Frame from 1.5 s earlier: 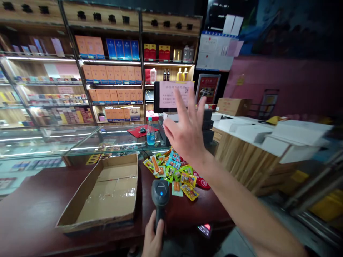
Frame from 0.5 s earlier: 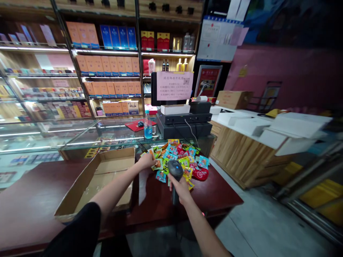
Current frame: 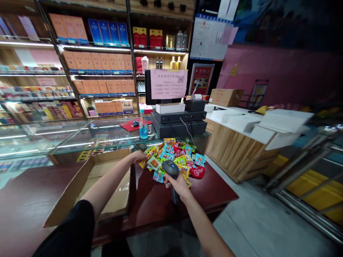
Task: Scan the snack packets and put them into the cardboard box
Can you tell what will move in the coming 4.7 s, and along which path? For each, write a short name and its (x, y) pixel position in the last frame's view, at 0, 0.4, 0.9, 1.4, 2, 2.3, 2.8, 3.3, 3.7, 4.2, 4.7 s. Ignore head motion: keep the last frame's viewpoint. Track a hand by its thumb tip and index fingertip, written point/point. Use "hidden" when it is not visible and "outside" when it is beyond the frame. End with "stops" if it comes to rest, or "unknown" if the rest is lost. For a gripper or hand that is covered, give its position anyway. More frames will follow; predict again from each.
handheld barcode scanner: (171, 171) (168, 169) (168, 169) (165, 164) (166, 161) (173, 164) (175, 168) (167, 169) (167, 168) (164, 164) (191, 164)
long orange sausage packet: (145, 160) (138, 162) (135, 165) (119, 166) (97, 189) stops
green snack packet: hidden hidden hidden hidden hidden (152, 156) (155, 154) (154, 155) (152, 153) (102, 168) (76, 213)
left hand: (152, 161)/(148, 161) (141, 164)/(141, 162) (141, 165)/(141, 162) (132, 165)/(133, 162) (121, 164)/(121, 161) (153, 167)/(152, 160) (155, 157)/(153, 158) (154, 154)/(147, 154) (153, 153)/(146, 153) (108, 157)/(104, 154) (166, 165)/(164, 163)
right hand: (164, 173)/(165, 174) (161, 173)/(163, 177) (161, 173)/(163, 174) (161, 170)/(162, 172) (161, 167)/(164, 169) (168, 170)/(169, 170) (170, 174)/(172, 175) (162, 175)/(166, 177) (162, 174)/(164, 175) (159, 170)/(162, 173) (185, 170)/(187, 172)

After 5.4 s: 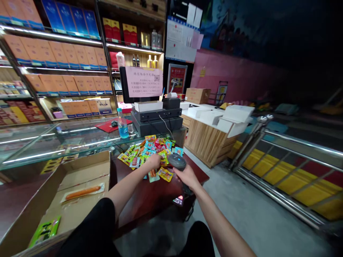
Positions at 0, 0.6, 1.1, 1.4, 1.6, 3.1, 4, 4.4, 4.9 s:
handheld barcode scanner: (177, 163) (148, 165) (143, 165) (142, 164) (142, 163) (149, 163) (144, 165) stops
yellow packet with red snack: (163, 158) (129, 156) (126, 157) (118, 160) (93, 165) (93, 171) stops
green snack packet: hidden hidden hidden hidden (126, 157) (130, 155) (131, 154) (132, 154) (103, 150)
left hand: (159, 165)/(162, 160) (131, 157)/(127, 155) (126, 161)/(121, 157) (119, 161)/(116, 158) (93, 164)/(90, 163) (137, 161)/(132, 163) (130, 149)/(125, 151) (129, 149)/(125, 151) (97, 147)/(94, 149)
right hand: (172, 168)/(174, 171) (144, 171)/(146, 173) (138, 171)/(141, 172) (138, 171)/(140, 173) (136, 170)/(139, 172) (143, 168)/(145, 169) (138, 171)/(141, 172) stops

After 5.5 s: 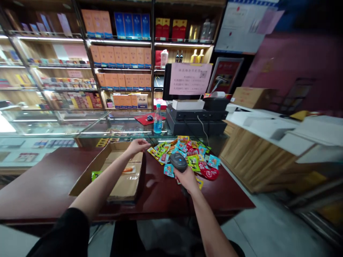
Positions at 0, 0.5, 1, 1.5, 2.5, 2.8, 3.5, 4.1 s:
handheld barcode scanner: (179, 163) (192, 168) (190, 168) (168, 165) (165, 165) (167, 165) (199, 176) (192, 174)
blue packet of red sausages: hidden (180, 154) (175, 152) (153, 153) (116, 155) (112, 180) stops
small yellow packet with orange snack: hidden hidden hidden hidden hidden hidden (182, 162) (168, 155)
left hand: (152, 145)/(148, 145) (177, 155)/(174, 149) (176, 154)/(171, 152) (155, 153)/(149, 150) (119, 149)/(114, 148) (125, 149)/(121, 149) (181, 165)/(182, 161) (175, 159)/(173, 155)
right hand: (173, 168)/(174, 171) (187, 172)/(187, 172) (184, 172)/(184, 172) (165, 170)/(166, 172) (160, 171)/(162, 172) (163, 171)/(164, 171) (192, 179)/(193, 177) (185, 178)/(187, 178)

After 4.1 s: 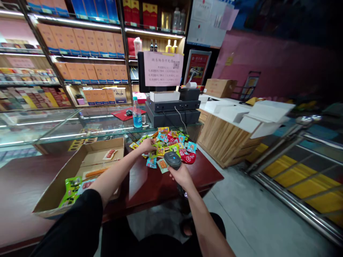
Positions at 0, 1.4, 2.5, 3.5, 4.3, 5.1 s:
handheld barcode scanner: (173, 162) (149, 160) hidden (167, 165) (153, 161) (177, 163)
small yellow packet with orange snack: (151, 148) (92, 163) (93, 167) stops
small blue snack packet: (152, 163) hidden (153, 163) (151, 152) (85, 143) (81, 167)
left hand: (157, 151)/(155, 147) (91, 146)/(88, 147) (151, 164)/(154, 156) (152, 153)/(148, 149) (84, 137)/(83, 136) (159, 155)/(157, 153)
right hand: (167, 167)/(169, 167) (145, 166)/(147, 167) unknown

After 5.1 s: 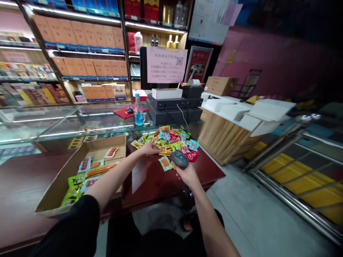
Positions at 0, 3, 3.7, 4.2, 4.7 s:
handheld barcode scanner: (180, 161) (163, 159) (184, 162) (191, 163) (174, 165)
green snack packet with pale back: (166, 163) (105, 144) (81, 168) stops
yellow snack packet: (178, 167) (178, 167) (178, 167) (180, 167) (150, 150)
left hand: (162, 153)/(159, 151) (106, 139)/(102, 137) (169, 157)/(167, 154) (179, 171)/(181, 165) (155, 153)/(150, 149)
right hand: (174, 166)/(175, 168) (158, 165)/(160, 165) (178, 166)/(179, 166) (185, 168)/(187, 169) (169, 171)/(171, 170)

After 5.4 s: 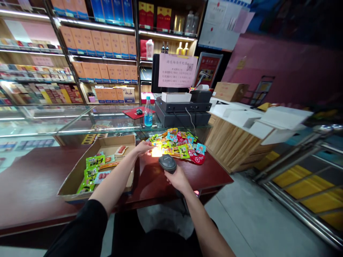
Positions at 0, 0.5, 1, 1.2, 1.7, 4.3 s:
handheld barcode scanner: (168, 166) (165, 162) (162, 160) (173, 161) (189, 164) (159, 165)
yellow snack packet: (156, 151) (141, 141) (110, 153) stops
slim orange snack packet: hidden (173, 154) (173, 154) (173, 154) (173, 153) (101, 162)
left hand: (159, 148)/(154, 147) (144, 141)/(140, 139) (124, 140)/(120, 140) (147, 141)/(144, 141) (168, 151)/(172, 148) (111, 144)/(106, 145)
right hand: (165, 172)/(165, 170) (162, 168)/(163, 167) (159, 167)/(160, 167) (169, 167)/(170, 166) (183, 169)/(184, 168) (156, 171)/(158, 171)

